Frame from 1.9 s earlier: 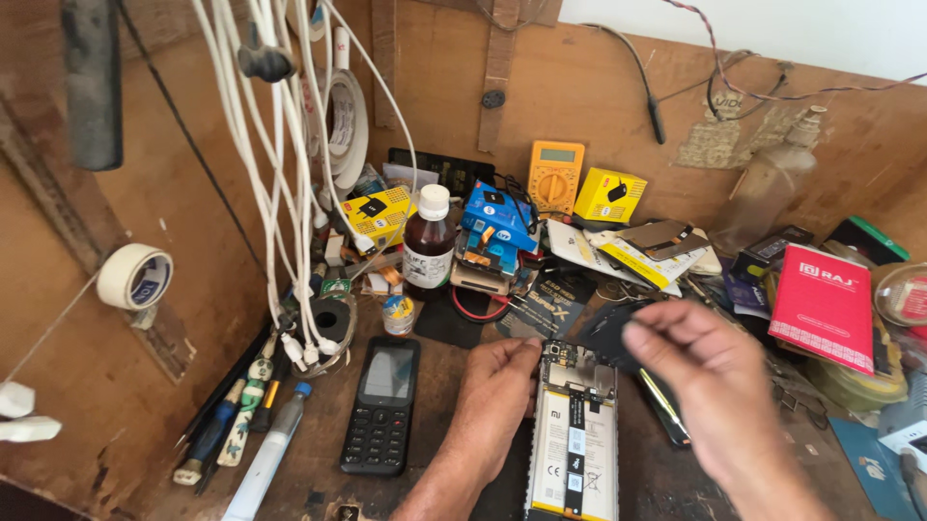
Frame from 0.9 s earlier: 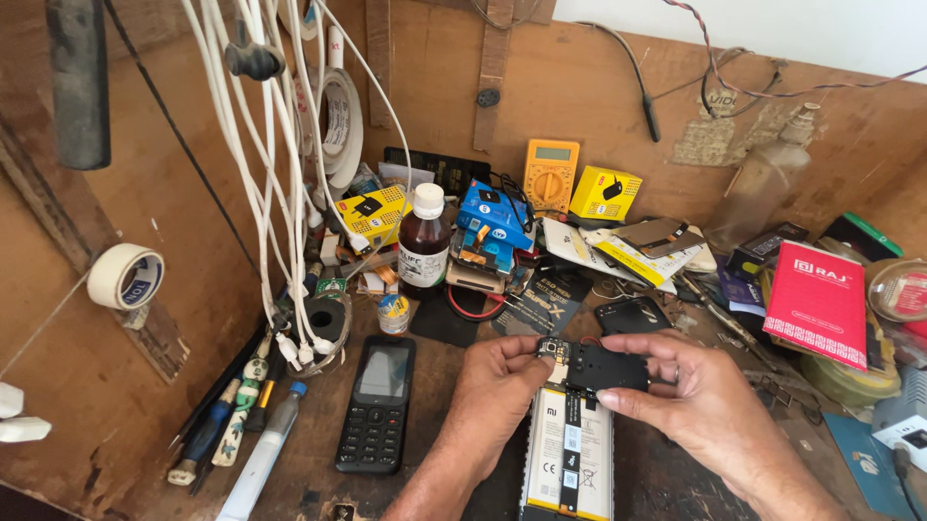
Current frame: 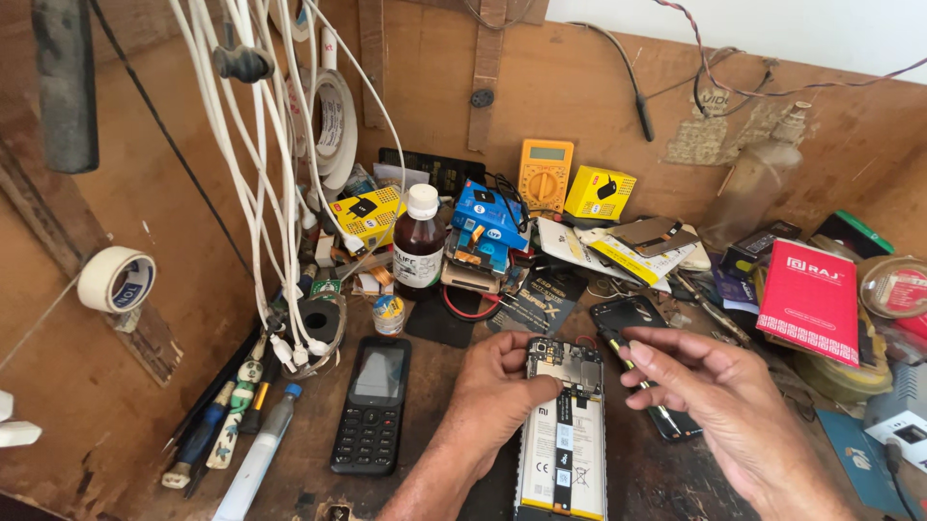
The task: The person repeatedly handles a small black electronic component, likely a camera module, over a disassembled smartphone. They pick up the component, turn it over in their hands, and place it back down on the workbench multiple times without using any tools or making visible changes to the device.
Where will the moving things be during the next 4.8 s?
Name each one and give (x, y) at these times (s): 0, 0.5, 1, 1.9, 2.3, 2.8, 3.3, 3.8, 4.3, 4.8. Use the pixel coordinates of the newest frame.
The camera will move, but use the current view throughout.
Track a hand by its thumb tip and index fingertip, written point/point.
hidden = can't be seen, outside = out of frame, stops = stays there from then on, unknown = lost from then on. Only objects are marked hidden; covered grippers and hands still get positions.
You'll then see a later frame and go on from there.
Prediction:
small black plastic motherboard cover: (634, 352) (627, 340) (621, 341) (577, 372) (575, 375) (574, 373) (582, 378) (595, 378) (597, 378) (583, 376)
left hand: (556, 386)/(550, 348) (556, 380)/(557, 353) (538, 353)/(555, 350) (539, 367)/(554, 351) (552, 406)/(565, 351) stops
right hand: (650, 358)/(628, 344) (664, 334)/(615, 344) (657, 335)/(609, 346) (582, 404)/(590, 347) (585, 411)/(582, 359) (572, 400)/(576, 351) (591, 379)/(593, 352) (599, 387)/(591, 356) (585, 405)/(582, 351) (579, 407)/(578, 350)

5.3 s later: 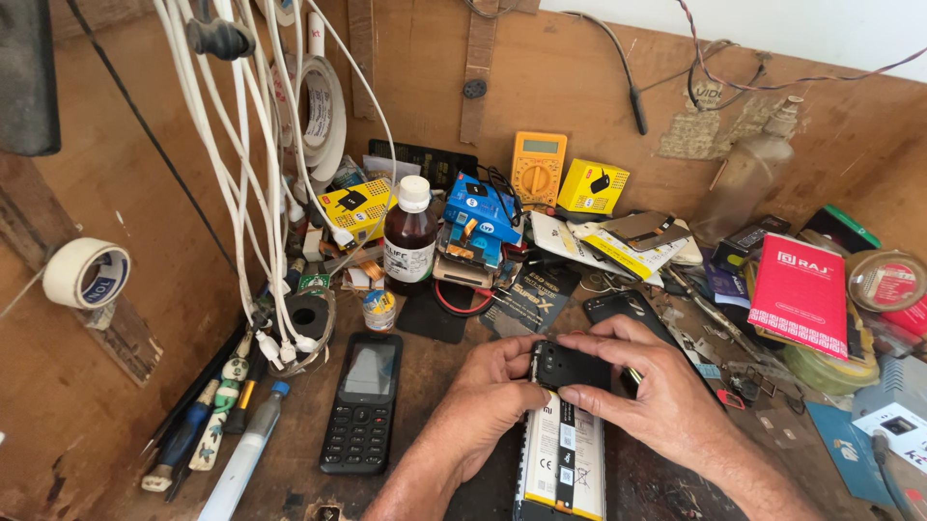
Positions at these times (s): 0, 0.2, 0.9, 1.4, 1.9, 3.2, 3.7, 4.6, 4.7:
left hand: (546, 401)/(564, 349) (547, 401)/(569, 352) (544, 404)/(564, 353) (545, 401)/(563, 356) (534, 382)/(559, 351) (524, 345)/(541, 360) stops
right hand: (567, 400)/(559, 343) (568, 401)/(558, 346) (565, 401)/(551, 351) (565, 397)/(548, 347) (563, 399)/(548, 346) (551, 411)/(536, 352) (560, 409)/(542, 347) (549, 399)/(537, 344) (549, 401)/(537, 345)

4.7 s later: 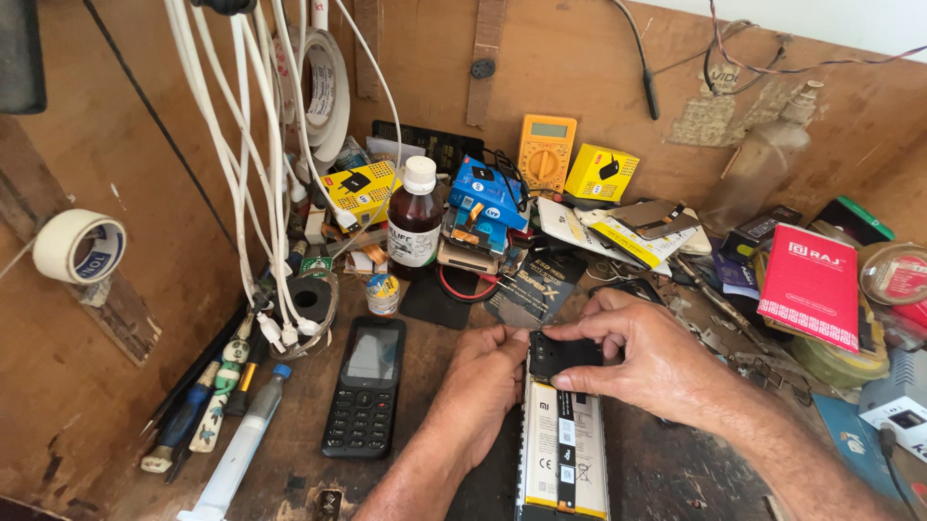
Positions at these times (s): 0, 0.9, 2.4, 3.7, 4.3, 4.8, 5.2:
left hand: (526, 331)/(543, 342) (544, 335)/(547, 341) (553, 369)/(552, 345) (548, 353)/(549, 332) (550, 332)/(554, 333) stops
right hand: (554, 389)/(542, 332) (571, 357)/(566, 325) (563, 350)/(563, 348) (581, 329)/(569, 338) (574, 336)/(572, 341) (587, 336)/(574, 340) (586, 350)/(576, 346)

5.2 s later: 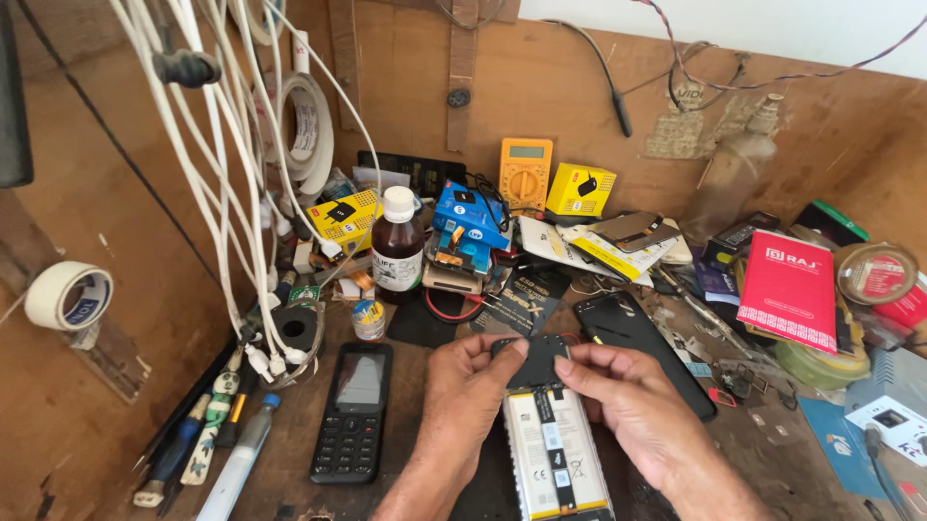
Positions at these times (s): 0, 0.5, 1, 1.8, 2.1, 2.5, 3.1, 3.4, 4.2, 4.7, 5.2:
small black plastic motherboard cover: (533, 362) (535, 345) (545, 347) (580, 370) (576, 371) (576, 369) (570, 403) (567, 419) (566, 407) (554, 417) (554, 417)
opened smartphone with exposed battery: (550, 434) (563, 419) (558, 419) (554, 434) (550, 437) (558, 429) (519, 434) (511, 440) (491, 432) stops
left hand: (523, 344)/(526, 342) (542, 394)/(545, 342) (534, 382)/(545, 356) (555, 330)/(565, 356) (552, 334)/(559, 353) (599, 457)/(548, 348) (530, 482)/(502, 340) (513, 493)/(506, 346) (529, 476)/(543, 418) (529, 460)/(541, 421) (523, 468)/(537, 418)
right hand: (566, 365)/(558, 361) (568, 353)/(561, 339) (583, 338)/(563, 340) (599, 362)/(578, 352) (591, 362)/(571, 353) (589, 363)/(574, 356) (619, 383)/(618, 364) (598, 408)/(595, 382) (568, 416)/(565, 372) (572, 422)/(568, 377) (645, 349)/(653, 346)

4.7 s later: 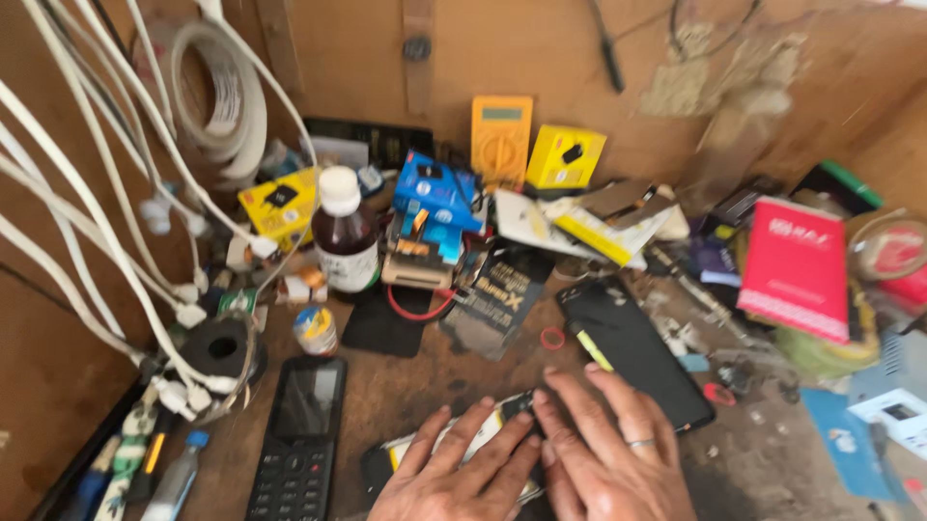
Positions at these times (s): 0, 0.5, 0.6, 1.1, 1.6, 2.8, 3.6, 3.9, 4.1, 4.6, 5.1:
small black plastic motherboard cover: (526, 412) (526, 412) (526, 412) (526, 412) (526, 412) (526, 412) (543, 435) stops
opened smartphone with exposed battery: (461, 453) (461, 453) (461, 453) (461, 453) (461, 453) (482, 463) (487, 470) stops
left hand: (508, 493)/(519, 447) (500, 502)/(515, 446) (500, 503)/(515, 444) (508, 512)/(522, 454) outside/(528, 458) (534, 496)/(511, 412) (556, 484)/(520, 359) (559, 479)/(534, 375) (557, 477)/(529, 384) (562, 485)/(531, 395) (567, 484)/(534, 362)
right hand: (554, 452)/(548, 401) (636, 362)/(645, 358) (631, 360)/(633, 351) (619, 360)/(635, 358) (629, 357)/(633, 358) (626, 454)/(625, 462) (618, 450)/(619, 462) (618, 451)/(619, 463) (617, 452)/(618, 461) (614, 454)/(619, 462) (610, 459)/(617, 453)

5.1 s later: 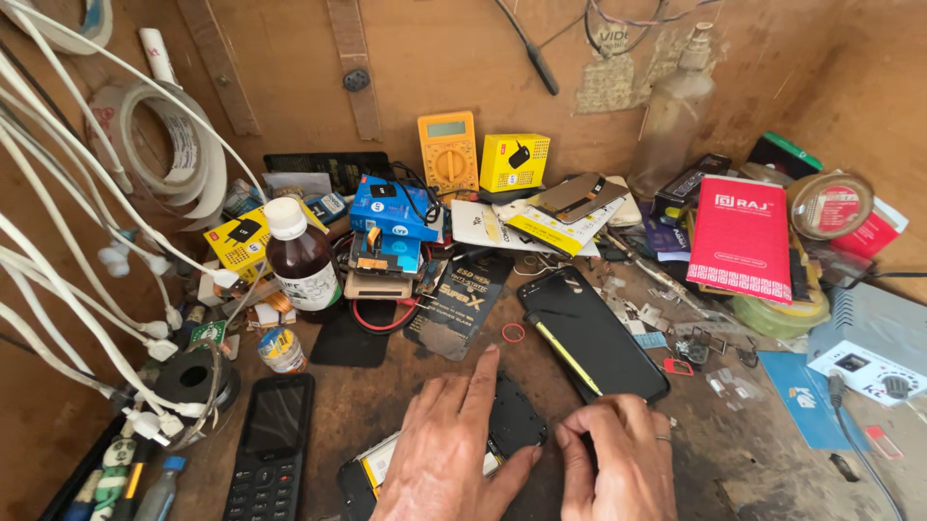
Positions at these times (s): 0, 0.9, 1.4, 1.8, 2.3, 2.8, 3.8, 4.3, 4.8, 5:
small black plastic motherboard cover: (514, 417) (451, 355) (445, 352) (450, 362) (455, 370) (457, 363) (510, 417) stops
left hand: (524, 460)/(482, 346) (453, 375)/(416, 329) (435, 376)/(435, 352) (407, 356)/(452, 369) (405, 343)/(456, 363) (463, 384)/(459, 345) (521, 463)/(471, 346) (521, 463)/(470, 344) (499, 482)/(453, 346) (488, 483)/(447, 348)
right hand: (568, 432)/(572, 426) (565, 432)/(568, 417) (565, 433)/(569, 423) (560, 435)/(570, 422) (551, 431)/(567, 416) (552, 432)/(571, 424) (555, 438)/(571, 423) (544, 440)/(556, 416) (504, 453)/(497, 393) (498, 456)/(500, 392)

